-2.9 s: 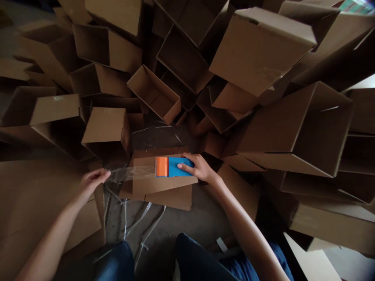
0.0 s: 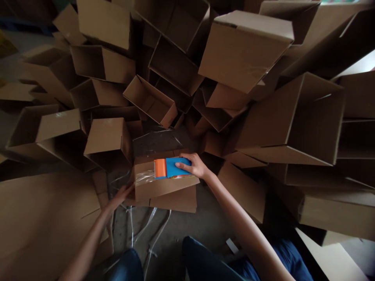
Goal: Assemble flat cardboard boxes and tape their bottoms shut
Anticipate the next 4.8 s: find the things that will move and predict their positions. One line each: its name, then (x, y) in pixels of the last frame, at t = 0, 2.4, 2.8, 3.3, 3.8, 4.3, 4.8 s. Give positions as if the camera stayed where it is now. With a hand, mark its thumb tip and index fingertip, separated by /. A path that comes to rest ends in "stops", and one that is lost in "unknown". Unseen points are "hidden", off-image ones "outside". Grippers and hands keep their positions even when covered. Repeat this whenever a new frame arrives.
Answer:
blue and orange tape dispenser: (172, 168) (177, 169) (213, 167) (230, 164) (221, 164) (216, 167) (218, 168)
right hand: (175, 164)/(182, 166) (188, 181)/(176, 157) (221, 180)/(210, 154) (238, 175)/(230, 152) (229, 174)/(222, 155) (224, 175)/(217, 159) (224, 179)/(220, 162)

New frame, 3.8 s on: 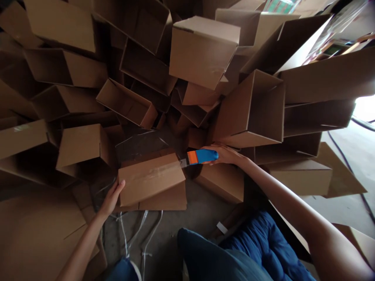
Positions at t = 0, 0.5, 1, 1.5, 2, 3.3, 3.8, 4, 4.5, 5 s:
blue and orange tape dispenser: (202, 157) (199, 160) (201, 161) (203, 160) (205, 162) (189, 169) (190, 170) (187, 171) (187, 173) (220, 170)
left hand: (124, 180)/(126, 175) (124, 180)/(127, 175) (125, 180)/(127, 177) (125, 181)/(128, 178) (124, 180)/(127, 177) (134, 177)/(131, 175) stops
right hand: (209, 164)/(202, 148) (206, 166)/(199, 153) (207, 170)/(202, 155) (208, 169)/(203, 153) (211, 170)/(205, 156) (190, 177)/(189, 165) (190, 176)/(189, 165) (187, 179)/(186, 169) (189, 175)/(187, 168) (223, 177)/(221, 168)

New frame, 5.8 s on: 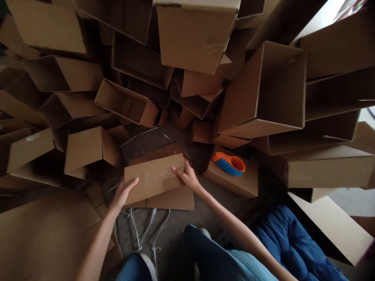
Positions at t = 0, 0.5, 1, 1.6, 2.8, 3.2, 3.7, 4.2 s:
small taped cardboard box: (155, 178) (156, 179) (158, 179) (158, 179) (159, 190) (160, 193) (160, 196) (160, 185)
left hand: (138, 178)/(136, 174) (131, 175)/(134, 174) (130, 174)/(133, 173) unknown
right hand: (174, 168)/(179, 156) (175, 168)/(182, 156) (145, 190)/(145, 167) (142, 196)/(142, 173) (178, 185)/(178, 167) (179, 188)/(180, 168) (179, 192)/(186, 173) (177, 182)/(183, 169)

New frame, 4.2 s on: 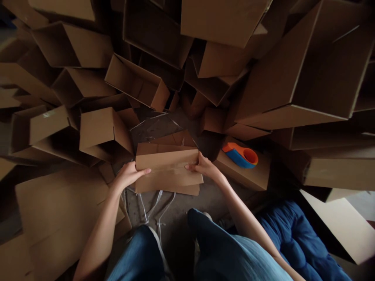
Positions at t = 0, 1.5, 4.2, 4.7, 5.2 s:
small taped cardboard box: (168, 169) (172, 180) (35, 98) stops
small untaped cardboard box: (166, 148) (166, 148) (170, 163) (172, 157) (161, 165)
left hand: (150, 170)/(145, 166) (142, 184)/(142, 186) (140, 167)/(138, 169) (124, 158)/(124, 155) unknown
right hand: (185, 167)/(192, 156) (205, 162)/(196, 167) (208, 170)/(204, 172) (222, 151)/(212, 153) (211, 158)/(207, 162)

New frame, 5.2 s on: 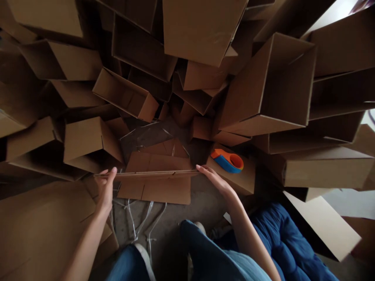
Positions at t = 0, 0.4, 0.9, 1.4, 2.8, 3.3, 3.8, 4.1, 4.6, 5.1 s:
small untaped cardboard box: (149, 174) (148, 176) (148, 180) (148, 181) (156, 174) (146, 185) (147, 179) (157, 172) (159, 178) (168, 182)
right hand: (198, 165)/(195, 169) (196, 171)/(191, 170) (195, 171)/(191, 169) (197, 171)/(192, 170) (208, 161)/(205, 156) (187, 185)/(184, 180) (191, 175)/(187, 174) (197, 163)/(192, 160) (188, 166)/(186, 170) (189, 162)/(188, 168)

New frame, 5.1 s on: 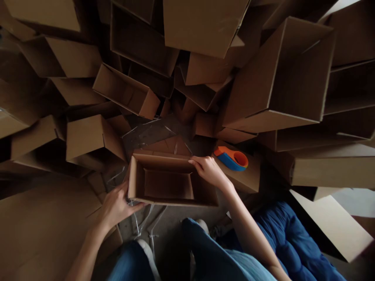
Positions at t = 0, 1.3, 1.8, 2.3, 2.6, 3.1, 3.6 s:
small untaped cardboard box: (170, 180) (165, 162) (165, 163) (168, 162) (172, 163) (156, 165) (151, 163)
left hand: (143, 199)/(136, 185) (151, 179)/(129, 158) (143, 176)/(131, 160) (141, 176)/(131, 158) (142, 176)/(128, 158) (109, 181)/(114, 162) (111, 168)/(117, 157)
right hand: (191, 160)/(190, 166) (185, 136)/(181, 131) (187, 134)/(182, 130) (215, 137)/(209, 123) (208, 154)/(193, 153) (192, 152)/(181, 160) (184, 160)/(177, 152)

